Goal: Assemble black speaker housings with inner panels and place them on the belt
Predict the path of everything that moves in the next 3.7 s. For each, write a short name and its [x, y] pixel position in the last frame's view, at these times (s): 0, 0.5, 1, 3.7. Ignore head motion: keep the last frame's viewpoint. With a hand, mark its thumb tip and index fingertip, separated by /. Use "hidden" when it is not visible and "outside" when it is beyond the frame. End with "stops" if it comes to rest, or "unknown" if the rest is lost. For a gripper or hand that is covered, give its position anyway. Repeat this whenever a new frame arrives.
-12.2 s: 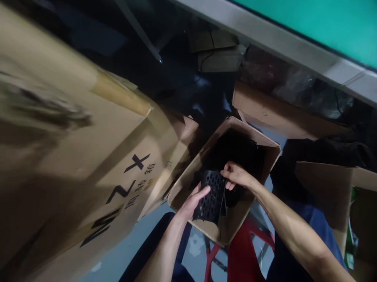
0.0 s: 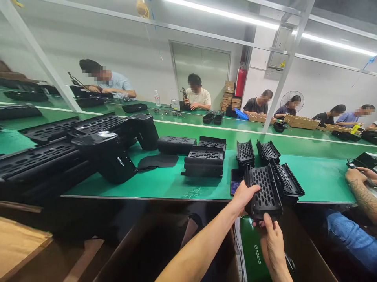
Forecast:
stack of black perforated curved panels: [263, 190] [258, 186] [260, 183] [260, 183]
left hand: [258, 188]/[253, 184] [252, 190]/[244, 182] [242, 222]/[240, 208] unknown
right hand: [266, 214]/[263, 213] [263, 209]/[265, 207] [252, 224]/[254, 223] outside

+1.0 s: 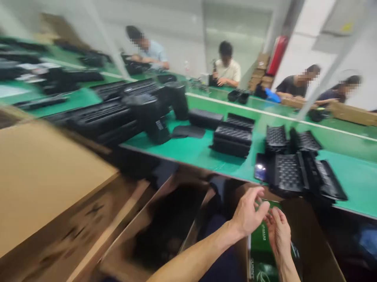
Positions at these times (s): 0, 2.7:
right hand: [273, 209]/[274, 209] [170, 261]/[174, 243]

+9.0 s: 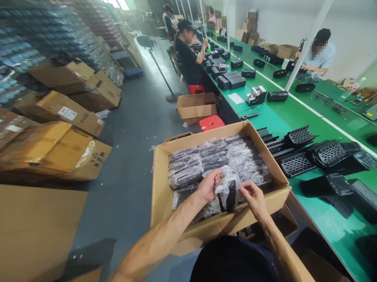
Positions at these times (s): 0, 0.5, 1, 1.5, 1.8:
clear plastic wrapping: [228, 186] [227, 184] [230, 187] [226, 182] [222, 192]
left hand: [226, 167]/[215, 180] [225, 178]/[221, 177] [221, 174]/[223, 174] [225, 171]/[225, 174] [240, 169]/[238, 170]
right hand: [239, 188]/[241, 190] [232, 184]/[229, 172] [244, 176]/[242, 175] [251, 180]/[249, 177] [228, 179]/[232, 182]

